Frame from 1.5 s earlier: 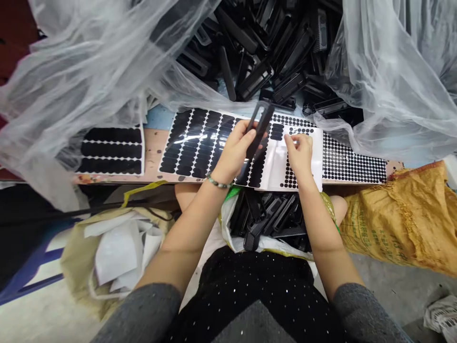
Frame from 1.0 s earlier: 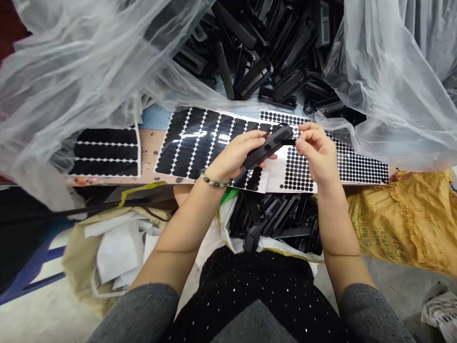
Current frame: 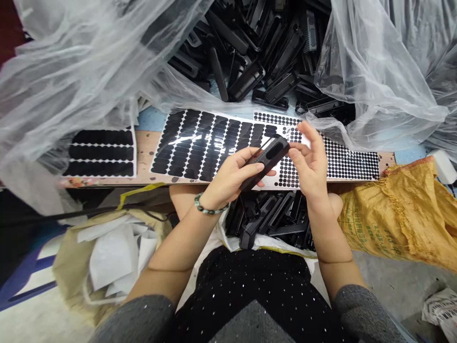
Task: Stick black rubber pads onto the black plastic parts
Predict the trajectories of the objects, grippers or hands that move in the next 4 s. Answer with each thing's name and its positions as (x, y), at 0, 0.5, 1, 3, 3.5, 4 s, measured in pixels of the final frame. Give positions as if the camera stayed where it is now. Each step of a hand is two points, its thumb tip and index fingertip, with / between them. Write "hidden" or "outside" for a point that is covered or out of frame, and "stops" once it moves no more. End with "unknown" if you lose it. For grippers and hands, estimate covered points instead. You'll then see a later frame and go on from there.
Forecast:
white and yellow woven sack of parts: (273, 223) (273, 223) (273, 223) (256, 243) (281, 235) (274, 236)
left hand: (270, 164)/(268, 157) (270, 176)/(268, 155) (271, 175)/(267, 166) (182, 235)/(182, 235) (246, 225)/(246, 216) (225, 212)/(228, 216)
right hand: (284, 150)/(290, 125) (276, 157)/(277, 161) (279, 165)/(278, 170) (255, 239)/(254, 223) (338, 222)/(334, 207) (336, 198)/(331, 183)

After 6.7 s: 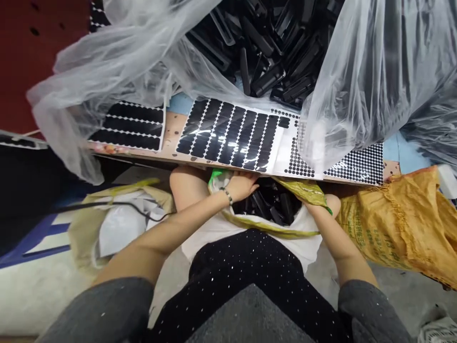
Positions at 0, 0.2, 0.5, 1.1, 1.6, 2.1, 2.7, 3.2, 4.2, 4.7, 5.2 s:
black plastic part: hidden hidden hidden (298, 102) (288, 93) (271, 101) (265, 154) (263, 149) (273, 119) (274, 137) (278, 139)
large translucent plastic bag: (375, 71) (375, 71) (375, 71) (375, 71) (441, 23) (385, 56) stops
black rubber strip pad: hidden hidden hidden hidden hidden hidden hidden hidden (283, 121) (294, 120) hidden
left hand: (259, 184)/(262, 175) (259, 216)/(266, 202) (255, 240)/(258, 239) (288, 103)/(295, 101) (284, 100)/(286, 95) (274, 91)/(275, 94) (261, 145)/(264, 149) (261, 148)/(264, 147) (274, 115)/(276, 114) (281, 130)/(283, 129) (287, 141)/(284, 132)

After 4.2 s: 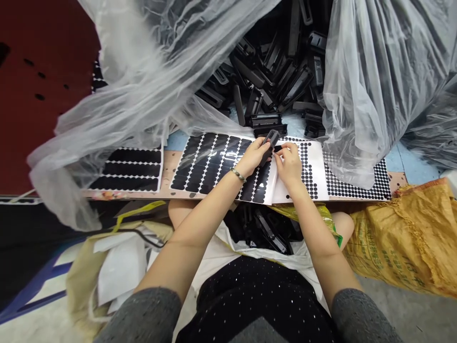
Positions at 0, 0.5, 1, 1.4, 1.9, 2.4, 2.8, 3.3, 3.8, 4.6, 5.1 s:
black plastic part: (268, 148) (270, 171) (274, 174) (280, 174) hidden hidden hidden hidden hidden hidden hidden
black plastic part: (271, 130) (271, 130) (271, 130) (271, 130) (272, 124) (272, 152) (271, 156) (257, 154) (251, 164) (253, 169) (258, 172)
black rubber strip pad: (278, 149) (289, 153) hidden hidden hidden hidden hidden hidden hidden hidden hidden
black rubber strip pad: hidden hidden hidden hidden hidden hidden hidden (276, 151) (277, 165) hidden hidden
left hand: (269, 144)/(271, 143) (277, 164)/(278, 162) (283, 177)/(279, 165) (285, 183)/(286, 173) (271, 130)/(270, 129) (272, 157)/(271, 154) (274, 161)/(271, 158) (260, 155)/(258, 153) (263, 171)/(251, 155) (269, 179)/(254, 160) (273, 181)/(258, 166)
right hand: (275, 154)/(276, 157) (282, 159)/(285, 164) (284, 163)/(290, 155) (294, 164)/(289, 157) (293, 161)/(291, 161) (286, 156)/(289, 157) (273, 158)/(274, 163) (276, 153)/(277, 156) (279, 161)/(281, 168) (274, 167)/(275, 173) (277, 168)/(286, 151)

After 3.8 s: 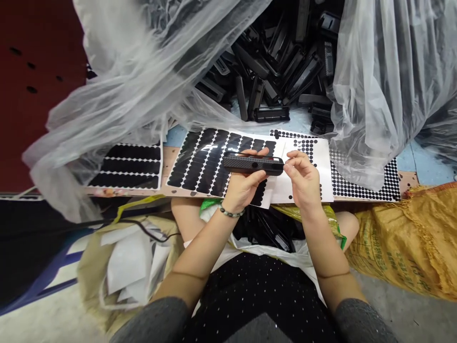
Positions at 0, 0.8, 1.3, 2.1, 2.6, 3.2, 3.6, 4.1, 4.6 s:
black plastic part: (253, 164) (255, 172) (262, 173) hidden hidden hidden hidden hidden hidden
black plastic part: (271, 114) (271, 114) (271, 114) (272, 100) (260, 136) (247, 162) (235, 200) (234, 212) (238, 210)
black rubber strip pad: hidden hidden hidden (275, 132) (281, 130) (290, 164) (277, 183) hidden hidden
left hand: (266, 171)/(254, 154) (272, 181)/(256, 160) (276, 182)/(261, 165) (271, 115)/(269, 110) (261, 140)/(262, 136) (245, 160)/(257, 160) (252, 205)/(241, 179) (260, 214)/(240, 193) (262, 213)/(243, 192)
right hand: (283, 161)/(285, 168) (278, 168)/(279, 173) (282, 168)/(291, 149) (275, 136)/(274, 138) (282, 133)/(277, 134) (290, 164)/(291, 166) (272, 190)/(279, 194) (264, 198)/(271, 203) (269, 197)/(273, 201)

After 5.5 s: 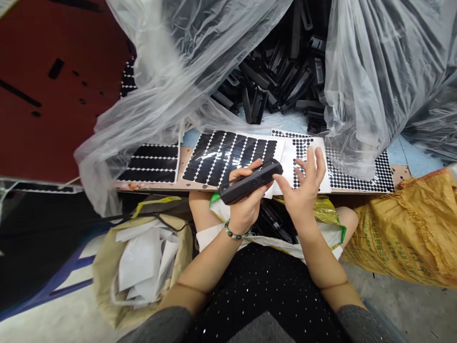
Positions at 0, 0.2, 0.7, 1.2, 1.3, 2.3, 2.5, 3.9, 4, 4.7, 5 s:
black plastic part: (251, 182) (254, 182) (257, 188) (262, 173) (265, 172) (268, 168) (268, 170) hidden hidden hidden hidden
black plastic part: (258, 107) (258, 107) (258, 107) (258, 107) (258, 107) (258, 107) (258, 107) (264, 157) (266, 159) (273, 163) (317, 154)
left hand: (270, 186)/(253, 174) (268, 191)/(252, 173) (264, 192)/(262, 187) (264, 177)/(262, 172) (266, 177)/(263, 170) (268, 179)/(268, 167) (267, 180)/(268, 167) (264, 159)/(266, 154) (266, 162)/(268, 157) (277, 169)/(280, 166) (269, 147)/(275, 138)
right hand: (274, 173)/(289, 153) (272, 173)/(277, 152) (295, 163)/(293, 163) (287, 162)/(292, 162) (281, 167)/(285, 168) (273, 171)/(274, 178) (271, 173)/(274, 178) (292, 163)/(294, 162) (287, 160)/(291, 161) (275, 166)/(284, 156) (305, 160)/(319, 146)

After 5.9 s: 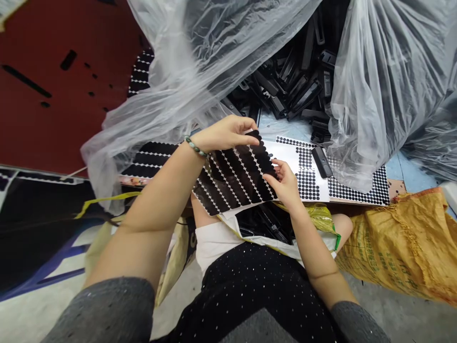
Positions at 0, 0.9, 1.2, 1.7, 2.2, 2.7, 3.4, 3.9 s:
black plastic part: (322, 162) (305, 162) (267, 167) (266, 186) (266, 194) (269, 191) (273, 223) hidden
black plastic part: (254, 116) (254, 116) (254, 116) (254, 116) (254, 116) (254, 116) (254, 116) (261, 107)
left hand: (258, 143)/(255, 137) (290, 157)/(296, 140) (277, 165)/(275, 162) (269, 182)/(272, 178) (268, 190)/(275, 186) (275, 197)/(274, 188) (268, 152)/(273, 150) (259, 116)/(258, 122)
right hand: (262, 176)/(269, 163) (309, 174)/(310, 159) (290, 180)/(292, 177) (282, 184)/(284, 187) (279, 184)/(281, 188) (282, 186)/(282, 189) (284, 201)/(279, 195) (296, 179)/(294, 178)

